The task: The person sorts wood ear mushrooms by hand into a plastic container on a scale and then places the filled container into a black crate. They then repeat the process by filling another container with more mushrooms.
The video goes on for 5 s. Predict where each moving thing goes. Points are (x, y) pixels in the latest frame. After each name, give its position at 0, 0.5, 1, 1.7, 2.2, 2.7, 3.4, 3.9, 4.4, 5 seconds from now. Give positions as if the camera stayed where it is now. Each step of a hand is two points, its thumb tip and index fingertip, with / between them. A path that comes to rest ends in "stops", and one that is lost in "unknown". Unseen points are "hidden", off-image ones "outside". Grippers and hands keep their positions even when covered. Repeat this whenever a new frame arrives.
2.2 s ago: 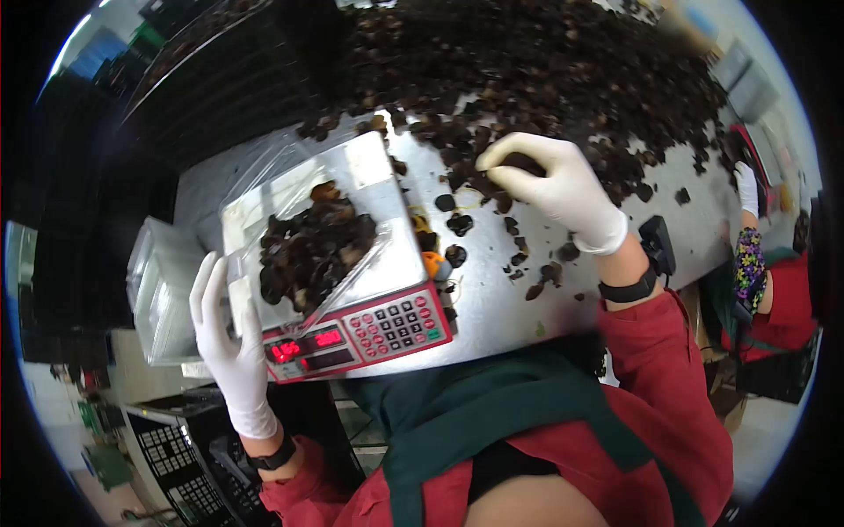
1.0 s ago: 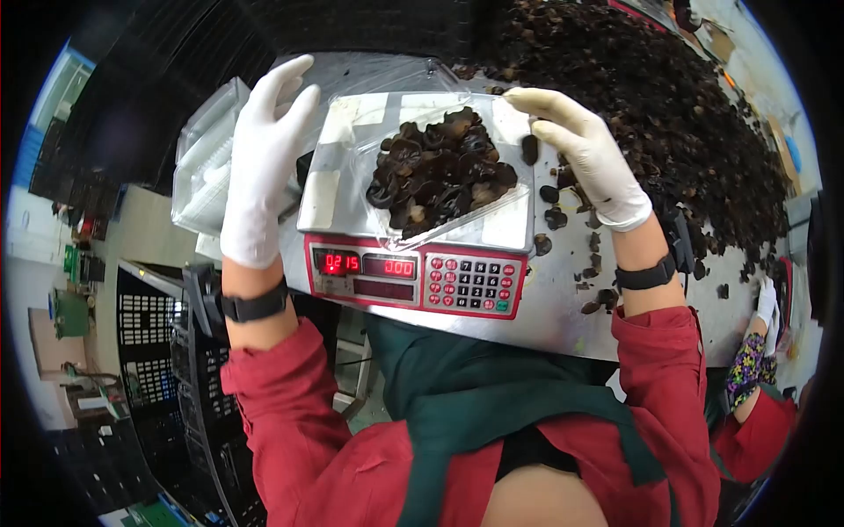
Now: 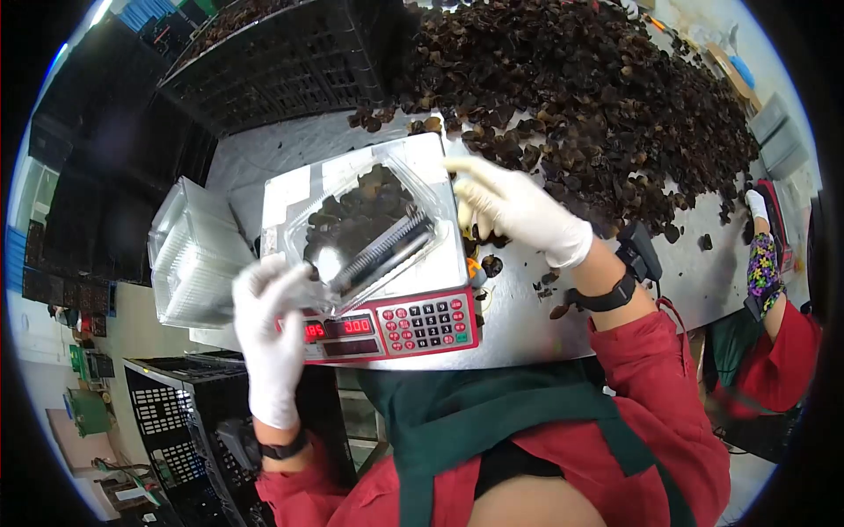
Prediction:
clear plastic clamshell container full of mushrooms: (367, 231) (364, 211) (420, 286) (189, 504) hidden hidden hidden hidden hidden hidden
left hand: (286, 299)/(298, 261) (321, 295)/(288, 251) (345, 371)/(297, 326) (179, 524)/(171, 512) (153, 420)/(143, 405) (513, 233)/(513, 199) (558, 217)/(562, 188) (554, 213)/(559, 185) (457, 272)/(460, 233) (548, 347)/(572, 326)
right hand: (454, 192)/(442, 175) (439, 220)/(419, 187) (508, 296)/(474, 250) (448, 287)/(423, 272) (564, 271)/(547, 258) (634, 309)/(647, 295) (632, 309)/(640, 297) (634, 309)/(640, 297) (636, 308)/(640, 298) (668, 225)/(684, 201)

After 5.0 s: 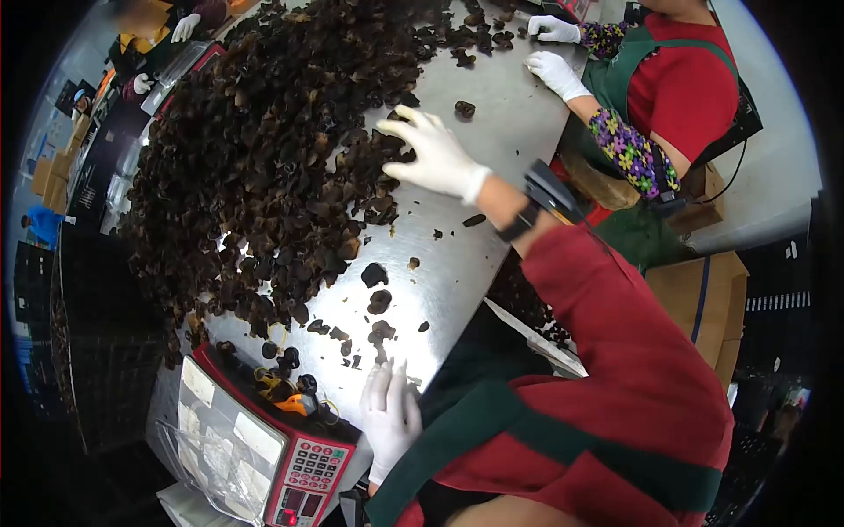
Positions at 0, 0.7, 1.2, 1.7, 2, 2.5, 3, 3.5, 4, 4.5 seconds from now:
handful of dark wood ear mushrooms: (382, 161) (411, 135) (421, 149) (420, 156) (420, 156) (420, 156) (445, 144) (457, 131) (411, 180) (340, 202)
left hand: (401, 395)/(394, 368) (395, 389)/(397, 371) (394, 388)/(397, 372) (393, 387)/(397, 371) (393, 388)/(397, 371) (391, 388)/(397, 372) (392, 388)/(398, 372) (392, 389)/(398, 372) (393, 389)/(397, 371) (308, 481)/(296, 470)
right hand: (388, 173)/(380, 131) (401, 105)/(393, 119) (421, 109)/(407, 121) (380, 159)/(380, 144) (389, 133)/(391, 127) (395, 127)/(389, 120) (438, 173)/(426, 135) (449, 142)/(434, 127) (406, 175)/(386, 164) (346, 163)/(328, 178)

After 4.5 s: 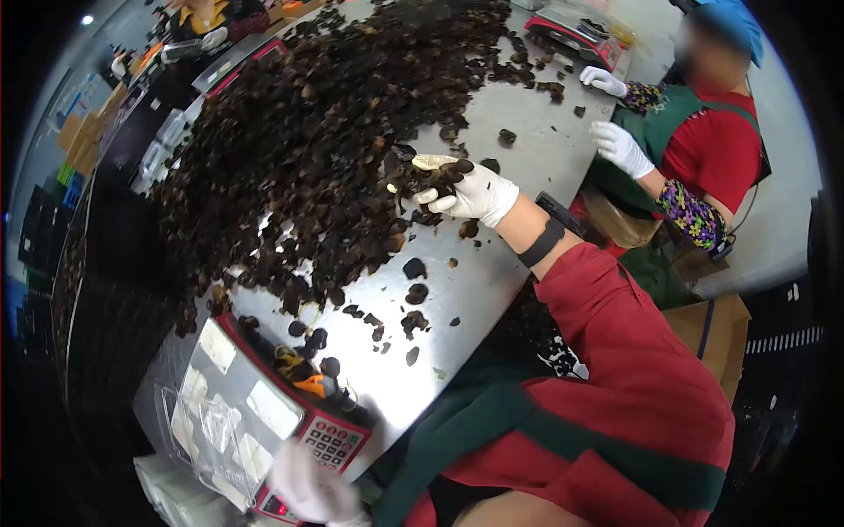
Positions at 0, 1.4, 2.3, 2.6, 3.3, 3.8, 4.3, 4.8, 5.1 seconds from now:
handful of dark wood ear mushrooms: (429, 180) (194, 413) (201, 418) (203, 415) (208, 414) (207, 404) (260, 421) hidden hidden
dark wood ear mushroom clump: hidden (172, 424) (229, 457) (211, 462) (200, 460) (202, 471) (225, 470) (368, 463) (426, 437)
left hand: (324, 459)/(315, 443) (184, 433)/(187, 440) (229, 462)/(219, 451) (209, 451)/(202, 447) (196, 459)/(197, 454) (186, 469)/(194, 460) (203, 465)/(209, 447) (359, 457)/(368, 452) (418, 428)/(426, 425)
right hand: (417, 159)/(398, 170) (166, 415)/(184, 428) (179, 415)/(178, 420) (216, 389)/(210, 395) (215, 404)/(211, 403) (200, 407)/(200, 411) (236, 420)/(237, 429) (418, 426)/(412, 420) (457, 411)/(459, 406)

